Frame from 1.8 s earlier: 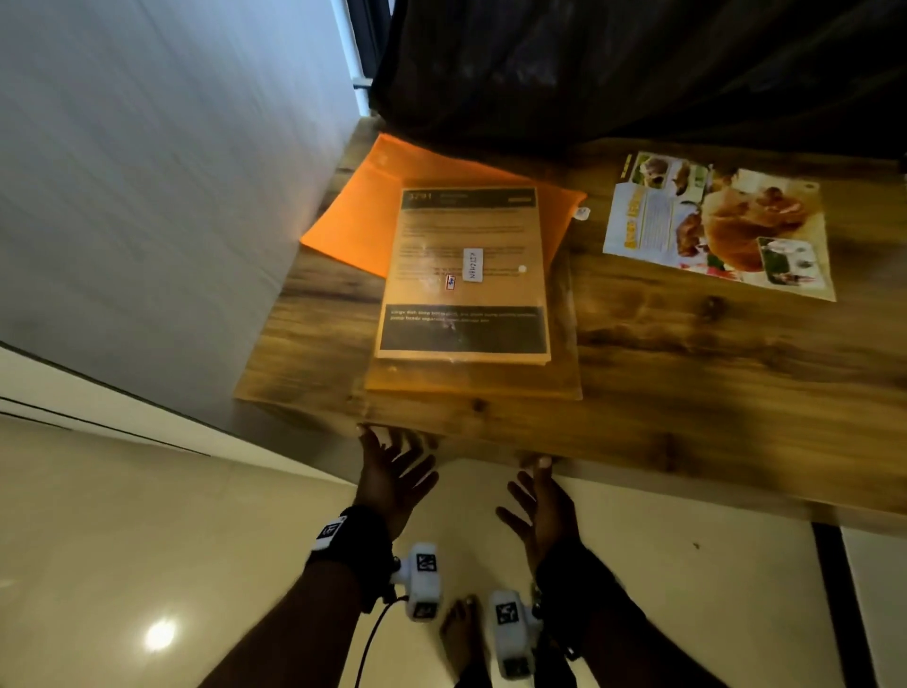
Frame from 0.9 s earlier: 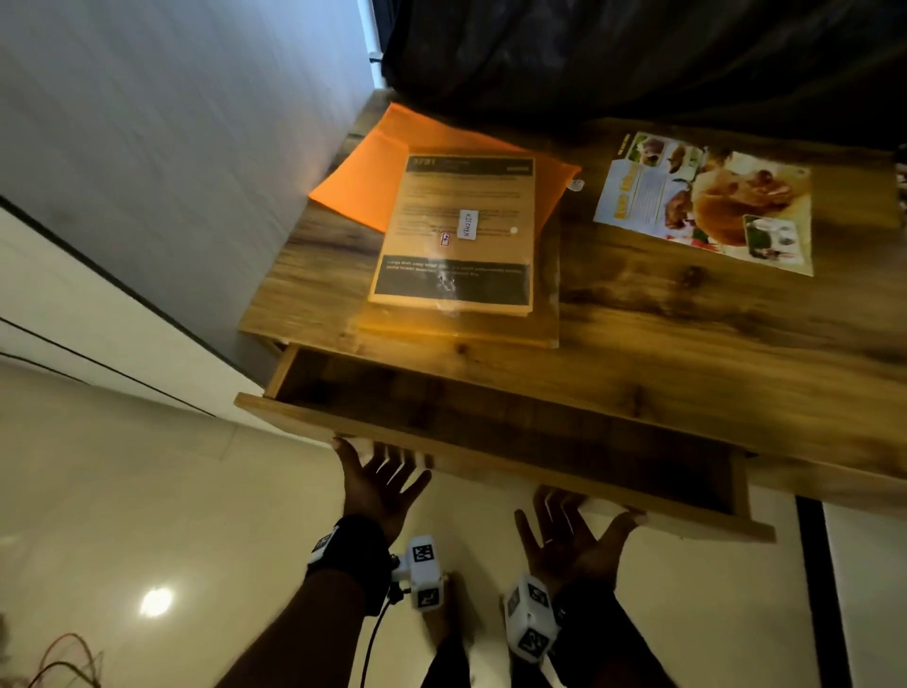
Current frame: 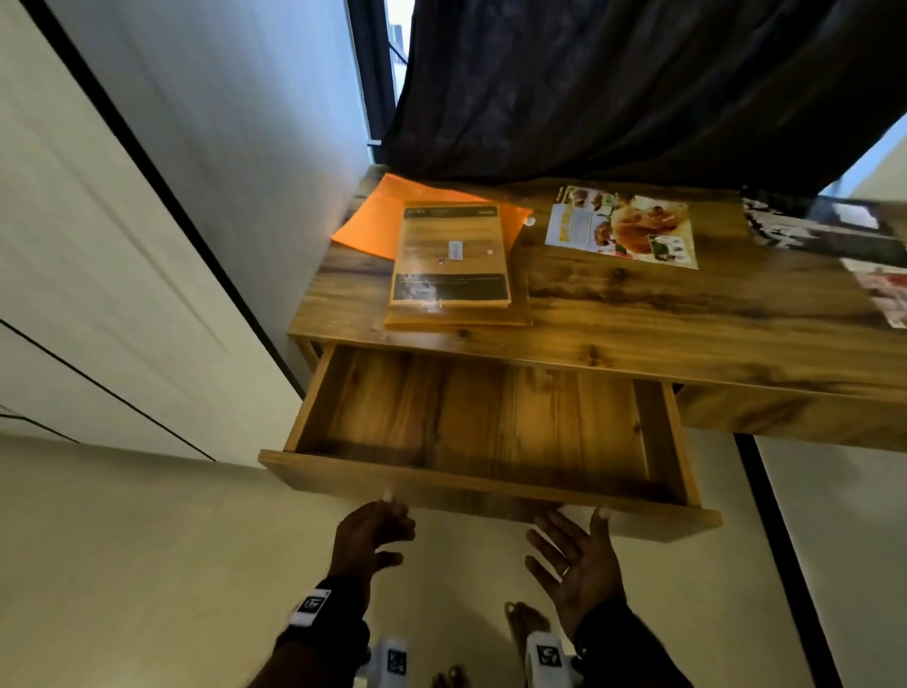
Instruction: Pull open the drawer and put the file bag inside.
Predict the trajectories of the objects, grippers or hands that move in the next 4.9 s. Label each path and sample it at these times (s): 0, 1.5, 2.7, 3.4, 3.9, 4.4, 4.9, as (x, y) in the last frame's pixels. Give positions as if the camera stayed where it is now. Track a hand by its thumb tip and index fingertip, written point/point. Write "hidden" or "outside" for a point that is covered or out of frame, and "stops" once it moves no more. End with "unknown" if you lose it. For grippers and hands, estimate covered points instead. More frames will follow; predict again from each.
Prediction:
wooden drawer: (485, 437) (485, 437) (485, 437) (485, 437) (485, 437) (494, 437) (497, 412)
clear file bag with documents: (455, 262) (440, 272) (446, 397) (485, 415) (481, 417) (485, 404) (485, 404)
left hand: (392, 500)/(407, 513) (414, 302)/(419, 325) (335, 409)/(333, 394) (380, 413)/(380, 367) (386, 432)/(376, 397) (467, 485)/(480, 479) (463, 459)/(483, 382)
right hand: (600, 506)/(547, 512) (475, 304)/(474, 295) (553, 420)/(548, 410) (580, 434)/(576, 434) (578, 446)/(582, 440) (560, 500)/(554, 478) (560, 478)/(548, 412)

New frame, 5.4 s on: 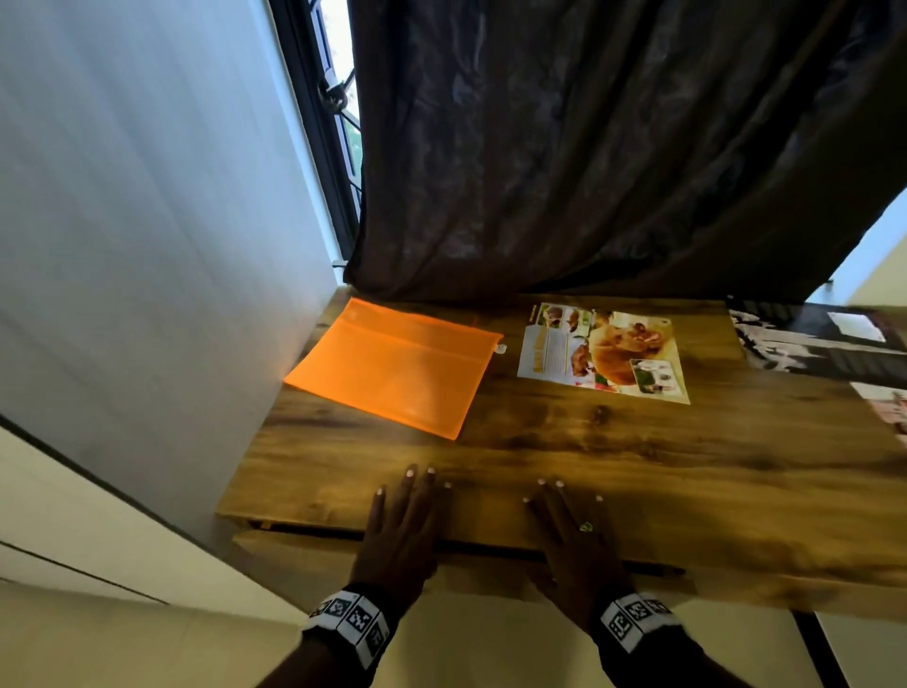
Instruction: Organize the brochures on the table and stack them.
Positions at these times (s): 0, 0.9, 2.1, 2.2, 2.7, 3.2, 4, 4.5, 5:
brochure with pig photos: (602, 350) (602, 350) (622, 356) (629, 364) (631, 387) (659, 387) (683, 391) (669, 381) (671, 367)
left hand: (430, 597)/(440, 494) (482, 495)/(491, 455) (590, 400)/(584, 369) (596, 406)/(587, 375) (618, 424)/(596, 386) (621, 429)/(604, 369) (616, 390)/(636, 377) (632, 393)/(619, 359) (716, 412)/(714, 382)
right hand: (536, 610)/(531, 523) (525, 503)/(526, 472) (601, 414)/(605, 396) (598, 418)/(595, 412) (682, 431)/(709, 410) (707, 404)/(724, 422) (749, 440)/(762, 433) (824, 437)/(826, 432) (835, 464)/(859, 466)

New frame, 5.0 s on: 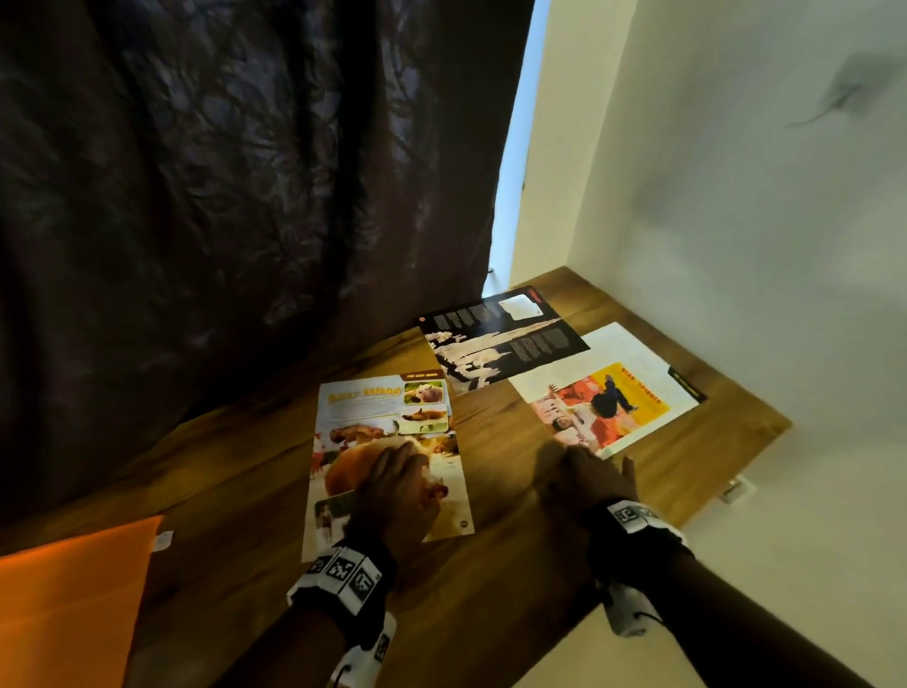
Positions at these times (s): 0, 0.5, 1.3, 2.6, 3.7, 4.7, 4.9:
white brochure with yellow dancer photo: (607, 392) (570, 445) (586, 445) (546, 422) (391, 455) (387, 441) (387, 441)
black brochure with tower picture: (499, 338) (499, 338) (499, 338) (499, 338) (503, 334) (585, 411) (597, 415)
left hand: (438, 493)/(426, 454) (515, 496)/(509, 453) (546, 467)/(524, 437) (482, 433)/(468, 398) (394, 470)/(375, 431) (562, 480)/(553, 439) (576, 488)/(569, 447)
right hand: (547, 481)/(564, 463) (556, 526)/(563, 515) (623, 479)/(626, 472) (606, 467)/(608, 459) (473, 408)/(477, 372) (640, 444)/(663, 440) (637, 446)/(672, 445)

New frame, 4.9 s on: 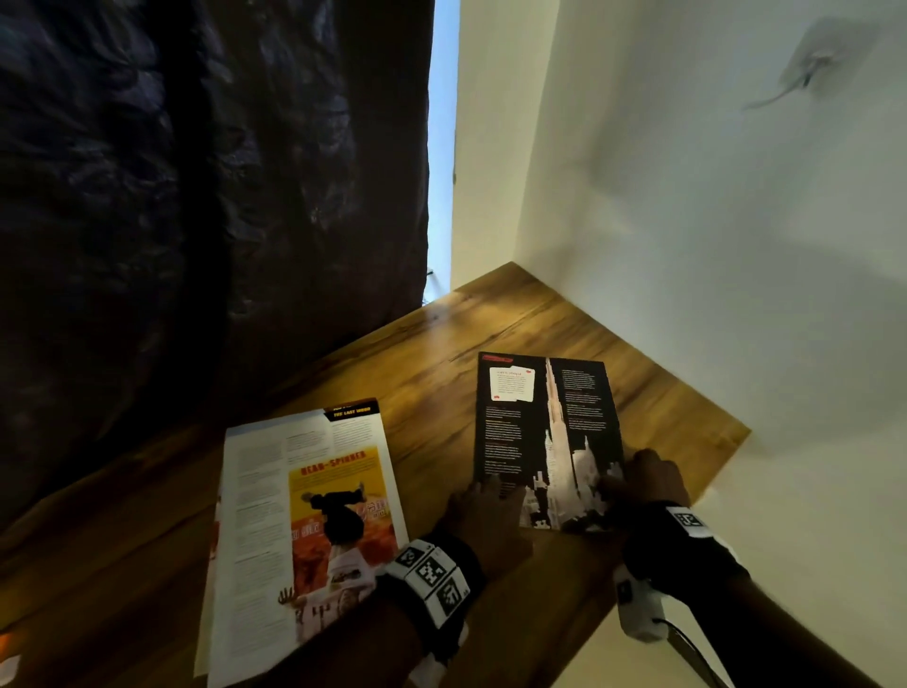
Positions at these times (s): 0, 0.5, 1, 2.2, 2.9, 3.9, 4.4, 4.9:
black brochure with tower picture: (550, 440) (553, 429) (448, 455) (312, 512) (336, 413) (393, 417) (388, 433) (507, 410)
left hand: (526, 538)/(519, 485) (504, 490)/(494, 450) (383, 476)/(377, 447) (262, 582)/(239, 514) (219, 467)/(215, 425) (291, 485)/(282, 456) (303, 497)/(301, 474) (463, 460)/(463, 453)
right hand: (593, 476)/(630, 469) (600, 452)/(613, 445) (510, 476)/(514, 471) (378, 504)/(375, 489) (402, 447)/(400, 421) (446, 461)/(439, 449) (466, 453)/(459, 461) (590, 433)/(582, 424)

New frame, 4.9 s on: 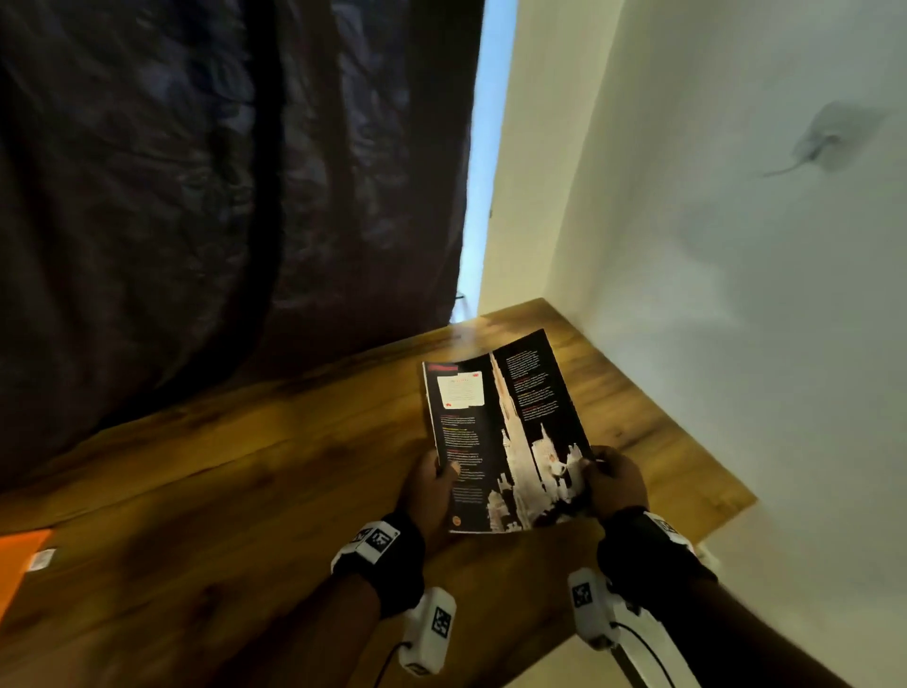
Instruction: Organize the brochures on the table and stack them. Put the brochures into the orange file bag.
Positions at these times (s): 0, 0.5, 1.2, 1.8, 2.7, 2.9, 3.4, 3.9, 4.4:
orange zipper file bag: (14, 560) (14, 560) (14, 560) (14, 560) outside outside (235, 544) (423, 480) (428, 468)
black brochure with tower picture: (510, 433) (569, 432) (576, 428) (582, 420) stops
left hand: (455, 465)/(456, 459) (547, 456)/(540, 444) (469, 493)/(449, 479) (145, 643)/(137, 632) outside/(65, 687) outside outside/(273, 634) (386, 552)/(377, 491) (383, 548)/(386, 459)
right hand: (584, 466)/(578, 456) (655, 445)/(649, 440) (562, 483)/(580, 461) (190, 629)/(218, 559) (94, 604)/(112, 564) (154, 567)/(180, 518) (370, 509)/(358, 463) (518, 494)/(516, 481) (484, 457)/(505, 455)

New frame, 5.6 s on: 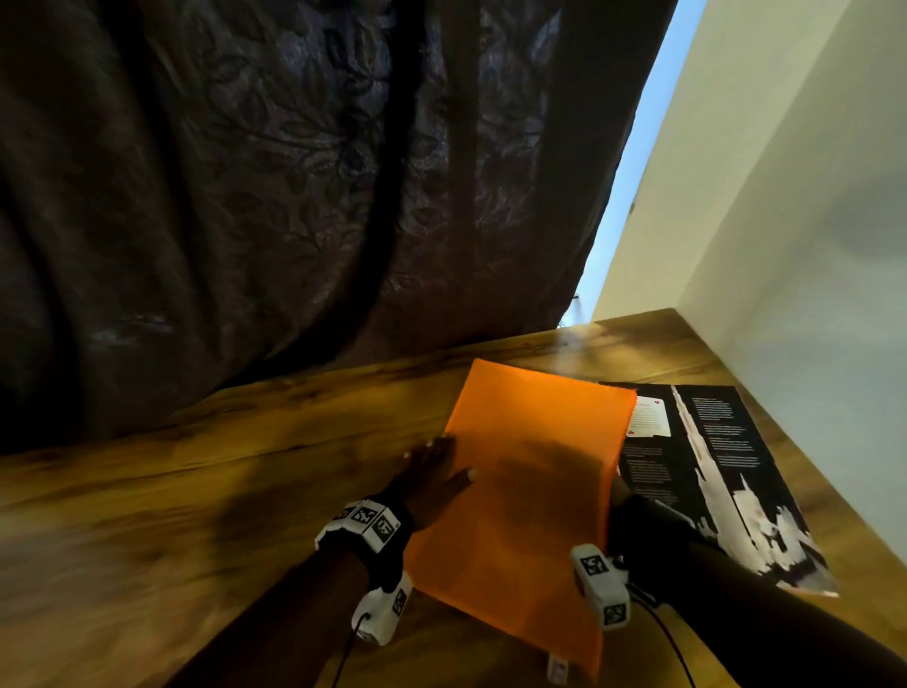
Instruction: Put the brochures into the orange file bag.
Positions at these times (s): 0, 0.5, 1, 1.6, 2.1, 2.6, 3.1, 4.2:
orange zipper file bag: hidden hidden (532, 491) (540, 478) (551, 476) stops
black brochure with tower picture: (709, 475) (709, 475) (709, 475) (688, 483) (688, 485) (682, 485) (684, 483) (768, 416)

